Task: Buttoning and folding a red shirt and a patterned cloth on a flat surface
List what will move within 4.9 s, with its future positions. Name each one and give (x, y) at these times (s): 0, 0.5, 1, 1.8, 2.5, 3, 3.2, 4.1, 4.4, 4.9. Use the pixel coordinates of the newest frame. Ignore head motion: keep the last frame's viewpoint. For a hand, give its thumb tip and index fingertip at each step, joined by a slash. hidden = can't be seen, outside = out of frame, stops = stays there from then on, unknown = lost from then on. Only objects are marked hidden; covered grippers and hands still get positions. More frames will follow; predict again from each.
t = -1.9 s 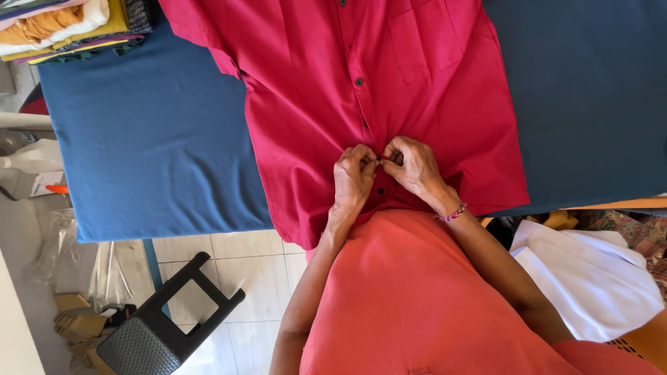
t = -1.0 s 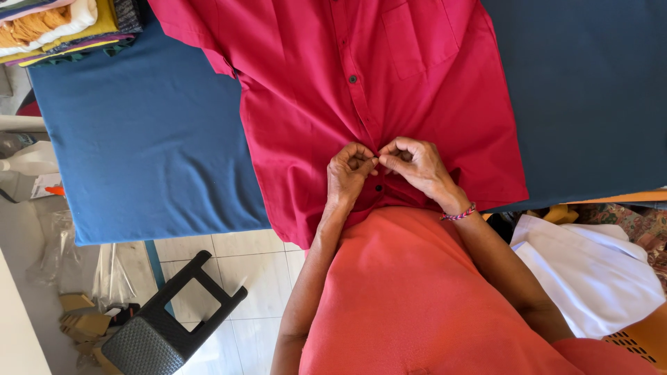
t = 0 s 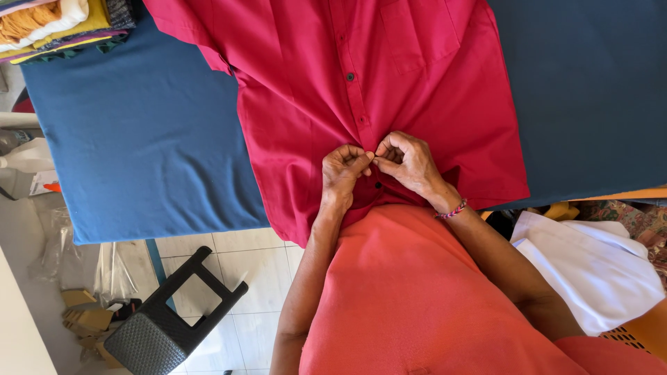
red button-up shirt: (360, 71) (358, 74) (357, 91) (350, 71) outside (360, 12) (363, 22) (357, 25) stops
left hand: (371, 156)/(366, 157) (373, 159)/(367, 157) (300, 182)/(287, 176) (283, 176)/(285, 169) (227, 128)/(229, 121) (268, 182)/(263, 182) (276, 197)/(266, 194) (377, 131)/(374, 119) (381, 127)/(378, 123) (382, 124)/(384, 121)
right hand: (375, 161)/(380, 154) (381, 158)/(384, 156) (418, 159)/(420, 149) (493, 119)/(488, 109) (563, 43)/(571, 8) (513, 131)/(522, 113) (522, 142)/(541, 121) (397, 120)/(400, 114) stops

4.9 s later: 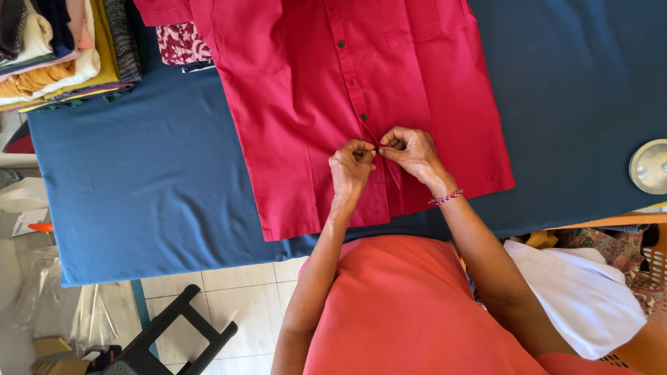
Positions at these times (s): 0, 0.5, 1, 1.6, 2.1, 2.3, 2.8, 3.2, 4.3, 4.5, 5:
red button-up shirt: (347, 65) (349, 58) (350, 53) (352, 58) (350, 61) (350, 62) (349, 65) (351, 75) (351, 75) (361, 135) (358, 126)
left hand: (371, 155)/(373, 152) (372, 154)/(373, 152) (372, 153)/(372, 150) (376, 150)/(374, 151) (374, 146)/(371, 144) (371, 146)/(368, 142) (370, 146)/(366, 144) (314, 169)/(300, 164) (294, 202)/(288, 193) (343, 142)/(335, 119) (341, 138)/(332, 110)
right hand: (382, 153)/(385, 147) (385, 152)/(384, 148) (382, 155)/(382, 148) (382, 157)/(384, 151) (377, 153)/(382, 151) (375, 153)/(381, 150) (381, 147)/(383, 147) (434, 149)/(433, 145) (446, 166)/(453, 154) (349, 125)/(352, 108) (360, 101)/(364, 94)

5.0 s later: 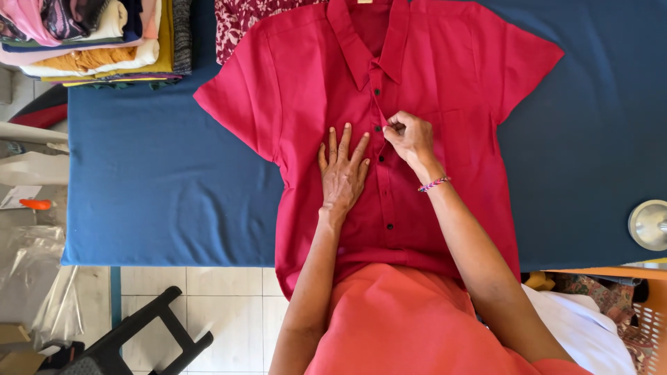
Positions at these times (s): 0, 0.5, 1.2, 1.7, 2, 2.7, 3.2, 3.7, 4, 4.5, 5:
red button-up shirt: (381, 151) (383, 151) (379, 146) (378, 147) (375, 148) (380, 150) (379, 151) (379, 149) (380, 148) (382, 160) (383, 183)
left hand: (367, 158)/(365, 132) (378, 136)/(372, 130) (373, 132)/(372, 131) (371, 130)/(374, 129) (369, 131)/(370, 130) (376, 132)/(372, 130) (372, 130)/(369, 128) (369, 128)/(367, 127) (315, 173)/(307, 160) (287, 237)/(276, 240) (262, 222)/(251, 230)
right hand: (386, 130)/(390, 123) (384, 134)/(388, 129) (379, 131)/(383, 128) (378, 131)/(381, 129) (382, 130)/(379, 129) (376, 139)/(381, 134) (379, 133)/(380, 132) (377, 130)/(383, 125) (435, 159)/(441, 149) (499, 224)/(515, 219) (498, 204)/(502, 197)

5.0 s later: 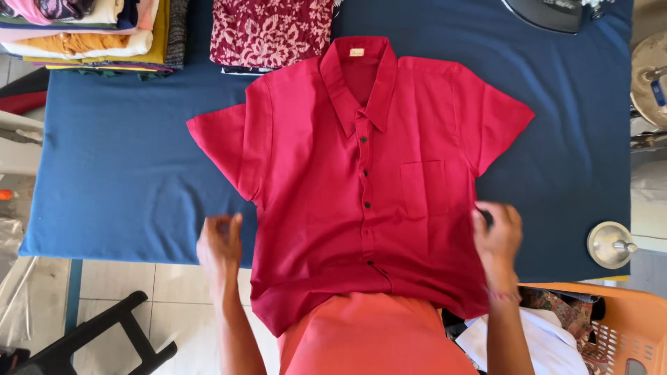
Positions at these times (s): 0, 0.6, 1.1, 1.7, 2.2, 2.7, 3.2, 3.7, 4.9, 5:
left hand: (244, 218)/(231, 225) (227, 161)/(205, 167) (337, 156)/(323, 127) (340, 155)/(324, 124) (336, 153)/(316, 121) (333, 152)/(313, 121) (335, 152)/(316, 120) (332, 150)/(309, 118) (335, 150)/(326, 120) (333, 150)/(325, 121)
right hand: (473, 213)/(477, 207) (430, 162)/(439, 139) (379, 154)/(387, 124) (410, 132)/(412, 111) (509, 127)/(524, 111) (520, 103)/(523, 103) (541, 119)/(550, 100) (424, 142)/(434, 115) (450, 164)/(449, 150) (464, 178)/(461, 169)

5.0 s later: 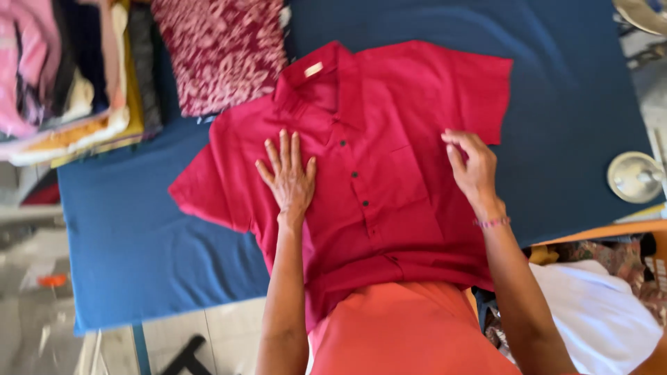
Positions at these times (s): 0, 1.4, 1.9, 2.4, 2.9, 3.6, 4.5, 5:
red button-up shirt: (361, 185) (379, 174) outside (334, 134) (348, 133) (369, 151) (347, 177) (337, 156)
left hand: (313, 159)/(296, 134) (361, 31)/(356, 26) (210, 52)/(200, 29) (234, 235)/(232, 226) (263, 234)/(267, 227) (262, 234)/(253, 240) (260, 195)/(242, 180) (223, 172)/(209, 172)
right hand: (450, 147)/(443, 139) (565, 263)/(574, 256) (644, 170)/(646, 145) (538, 176)/(517, 156) (521, 204)/(524, 189) (533, 172)/(565, 162) (430, 142)/(433, 112) (449, 114)/(463, 90)

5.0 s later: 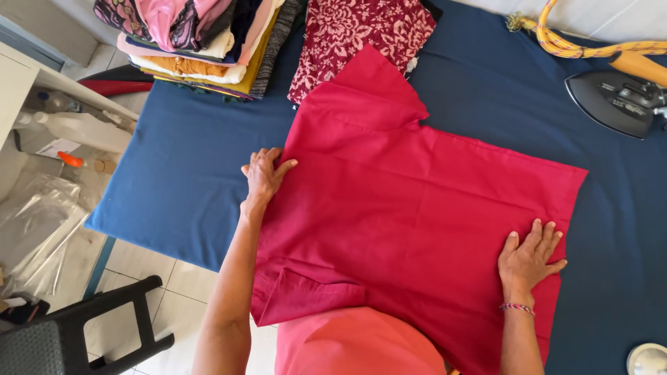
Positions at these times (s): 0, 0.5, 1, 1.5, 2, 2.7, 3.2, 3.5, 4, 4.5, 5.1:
red button-up shirt: (406, 214) (407, 218) (417, 241) (412, 244) (403, 243) (427, 232) stops
folded clothes bundle with maroon floral cloth: (356, 33) (356, 33) (356, 33) (364, 57) (368, 43) (337, 64) (254, 169) (177, 207) (65, 205) (114, 224) (102, 165)
left hand: (296, 162)/(282, 154) (324, 125)/(303, 126) (362, 185)/(358, 185) (326, 99)/(332, 112) (359, 76)/(316, 102) (301, 100)/(273, 120) (224, 200)/(218, 201) (178, 261)/(180, 253) (105, 271)/(115, 262) (118, 304)/(124, 290) (148, 274)/(136, 263)
right hand: (514, 235)/(537, 223) (513, 235)/(535, 223) (514, 237)/(536, 225) (514, 236)/(535, 225) (509, 238)/(531, 225) (496, 220)/(512, 201) (353, 180)/(319, 184) (325, 204)/(289, 217) (260, 307)/(235, 294) (240, 261)/(229, 262) (235, 153)/(215, 160)

